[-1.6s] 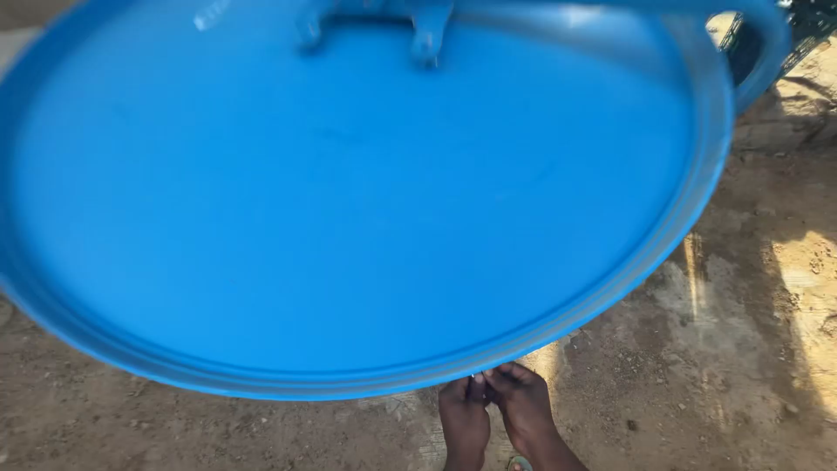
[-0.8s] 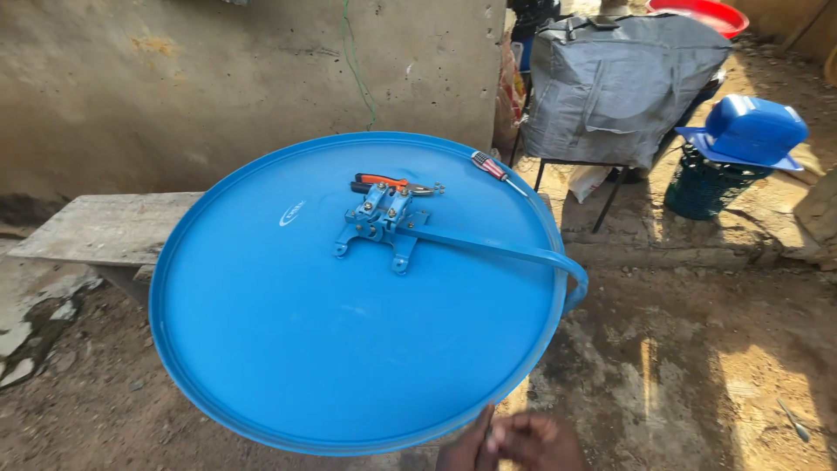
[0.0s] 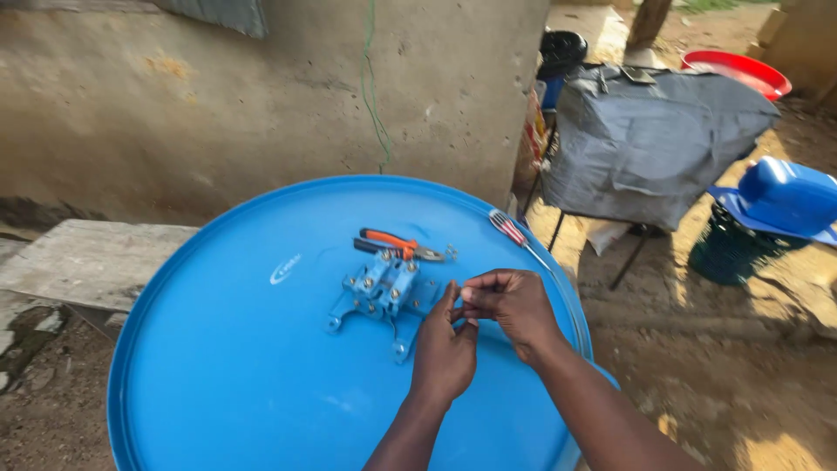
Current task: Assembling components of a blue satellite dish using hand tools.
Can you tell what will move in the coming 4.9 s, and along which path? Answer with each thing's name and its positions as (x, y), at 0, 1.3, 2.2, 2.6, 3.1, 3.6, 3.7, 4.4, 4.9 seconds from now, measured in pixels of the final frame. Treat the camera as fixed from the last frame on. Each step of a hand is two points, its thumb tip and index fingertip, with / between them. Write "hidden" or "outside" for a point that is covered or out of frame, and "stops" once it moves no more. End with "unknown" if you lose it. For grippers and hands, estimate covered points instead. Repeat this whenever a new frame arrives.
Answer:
handful of small nuts and bolts: (450, 253) (444, 222) (458, 223) (466, 228) (468, 231) hidden hidden hidden (537, 161)
left hand: (472, 319)/(450, 279) (454, 213)/(432, 207) (458, 231)/(453, 226) (460, 239)/(460, 242) (469, 241)/(464, 245) (478, 246)/(473, 246) (480, 246)/(474, 245) (486, 216)/(475, 223) (542, 153)/(534, 151)
right hand: (467, 292)/(465, 288) (447, 227)/(442, 217) (457, 224)/(463, 222) (462, 224)/(466, 222) (467, 230)/(465, 229) (466, 230)/(466, 228) (467, 227)/(464, 223) (468, 227)/(466, 228) (523, 155)/(519, 164)

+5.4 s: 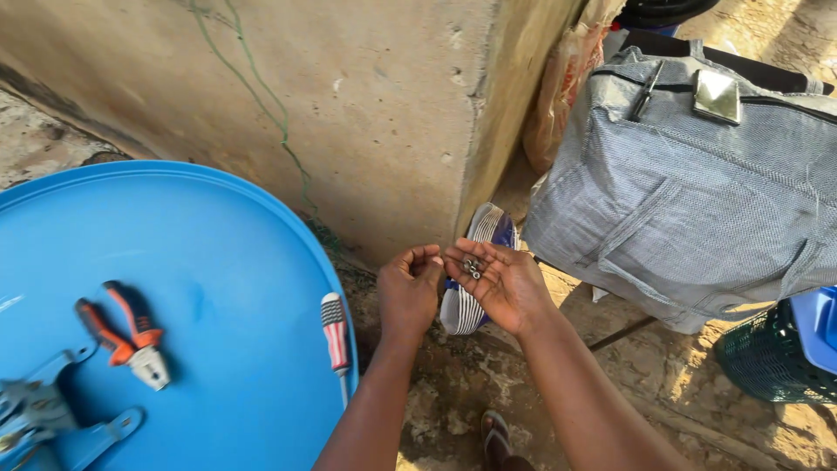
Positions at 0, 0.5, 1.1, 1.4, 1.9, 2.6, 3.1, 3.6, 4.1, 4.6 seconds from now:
handful of small nuts and bolts: (472, 267) (496, 298) (492, 295) (488, 294) (485, 296) (490, 284) hidden hidden hidden hidden
blue and white striped bag: (481, 255) (481, 255) (476, 262) (469, 263) (469, 257) (459, 228) (460, 206) (399, 245) stops
left hand: (438, 260)/(436, 252) (452, 303)/(464, 308) (451, 323)/(439, 316) (462, 331)/(447, 319) (485, 346)/(487, 339) (455, 294)/(445, 269) (463, 296)/(458, 280) (451, 271)/(444, 269) (419, 279)/(399, 267) (238, 279)/(217, 268)
right hand: (486, 243)/(463, 247) (504, 284)/(490, 288) (504, 281)/(488, 283) (500, 277)/(484, 280) (491, 283)/(481, 283) (499, 274)/(493, 276) (485, 266)/(486, 264) (495, 260)/(480, 253) (452, 246)/(431, 235) (282, 262)/(269, 255)

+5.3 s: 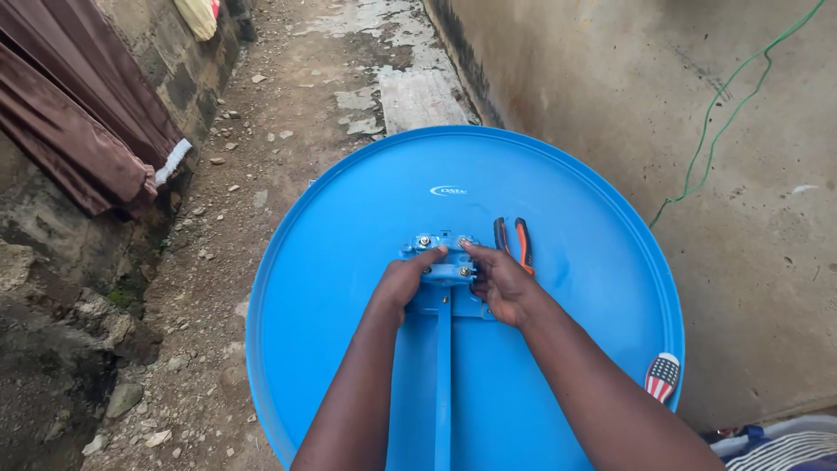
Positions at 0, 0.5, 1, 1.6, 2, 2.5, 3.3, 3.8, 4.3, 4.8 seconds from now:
blue mounting bracket with feed arm: (445, 280) (443, 288) (474, 275) (476, 275) (477, 260) (471, 216) (506, 258) (492, 309) (469, 329) (437, 332)
left hand: (441, 250)/(431, 265) (438, 255)/(429, 267) (468, 227)/(446, 245) (488, 320)/(413, 249) (510, 259)/(472, 205) (508, 226)/(503, 127) (480, 308)/(522, 252) (463, 337)/(498, 324) (435, 373)/(471, 335) (441, 379)/(390, 322)
right hand: (465, 240)/(456, 251) (468, 251)/(454, 257) (511, 238)/(489, 245) (516, 246)/(491, 255) (521, 229)/(504, 239) (531, 207)/(508, 209) (515, 301)/(498, 280) (547, 314)/(530, 298) (516, 312)/(503, 312) (517, 308)/(507, 301)

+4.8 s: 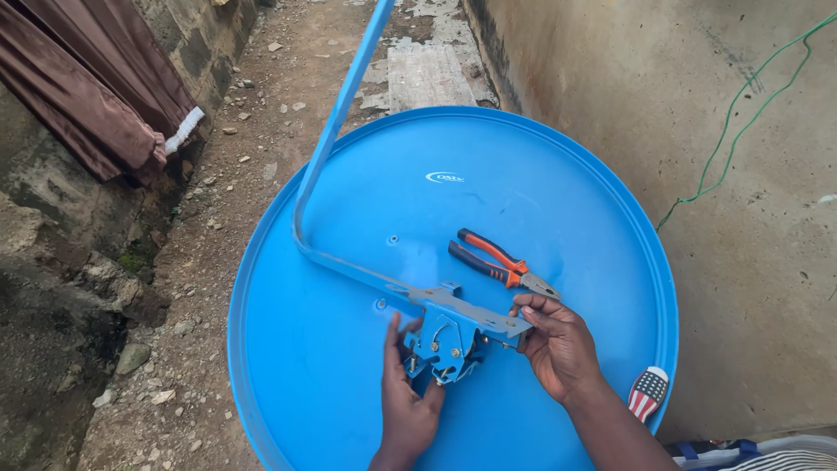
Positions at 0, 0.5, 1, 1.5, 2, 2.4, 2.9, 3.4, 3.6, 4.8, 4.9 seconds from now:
blue mounting bracket with feed arm: (447, 330) (462, 326) (470, 329) (478, 324) (485, 303) (489, 281) (485, 279) (471, 279) (458, 279) (447, 277) (441, 278)
left hand: (448, 375)/(399, 316) (463, 379)/(433, 321) (457, 357)/(446, 321) (461, 364)/(441, 329) (466, 358)/(438, 315) (481, 340)/(442, 280) (493, 318)/(446, 272) (494, 315)/(440, 274) (483, 313)/(432, 276) (445, 361)/(398, 323) (443, 367)/(409, 339)
right hand: (528, 307)/(518, 299) (534, 303)/(523, 298) (534, 298)/(525, 294) (539, 296)/(526, 289) (545, 294)/(529, 291) (546, 298)/(531, 293) (543, 297)/(526, 296) (537, 292)/(516, 297) (536, 287)/(518, 294) (497, 311)/(499, 268) (498, 309)/(498, 261)

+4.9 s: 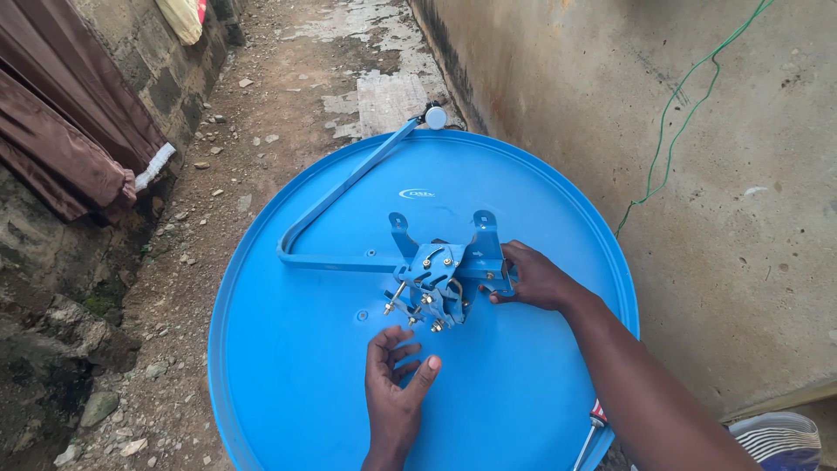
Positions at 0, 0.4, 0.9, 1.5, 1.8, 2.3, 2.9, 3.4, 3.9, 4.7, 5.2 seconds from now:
blue mounting bracket with feed arm: (435, 270) (423, 239) (423, 239) (423, 239) (423, 239) (423, 239) (423, 239) (469, 217) (468, 216) (471, 208) (474, 209)
orange and black pliers: (486, 250) (486, 250) (486, 250) (581, 173) (633, 141) (442, 228) (395, 230) (390, 199) (371, 175) (410, 201) (366, 174)
left hand: (437, 357)/(403, 332) (533, 385)/(488, 317) (555, 338)/(487, 281) (555, 332)/(502, 276) (530, 309)/(512, 288) (526, 314)/(525, 309) (476, 261)/(475, 239) (465, 201)/(472, 186) (460, 199)/(469, 184) (464, 204)/(470, 184) (463, 208)/(472, 186)
right hand: (489, 304)/(488, 258) (512, 288)/(509, 257) (507, 284)/(501, 247) (515, 238)/(505, 231) (580, 230)/(576, 235) (530, 280)/(538, 278) (501, 352)/(486, 305) (488, 334)/(467, 295) (495, 323)/(472, 283) (493, 325)/(490, 304) (491, 323)/(462, 278)

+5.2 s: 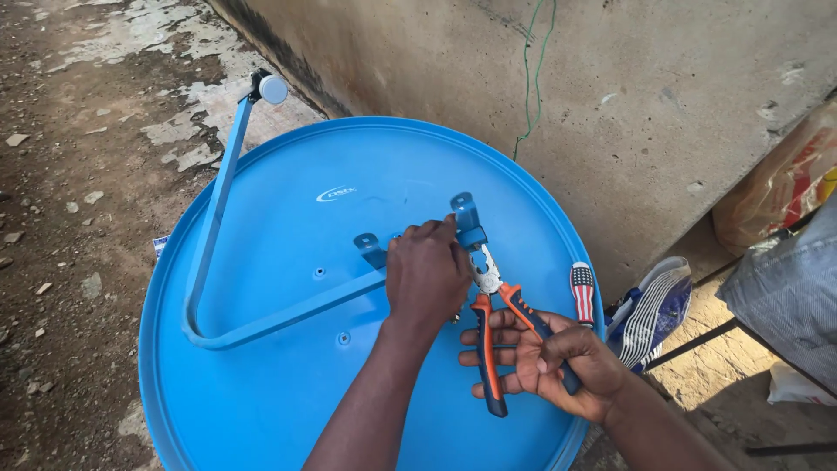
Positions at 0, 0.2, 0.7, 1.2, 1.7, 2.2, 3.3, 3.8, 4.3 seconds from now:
right hand: (545, 363)/(482, 321) (544, 361)/(483, 316) (529, 364)/(512, 330) (526, 361)/(492, 318) (514, 357)/(504, 333) (529, 356)/(513, 330) (536, 366)/(497, 325) (520, 361)/(504, 331) (523, 365)/(503, 332)

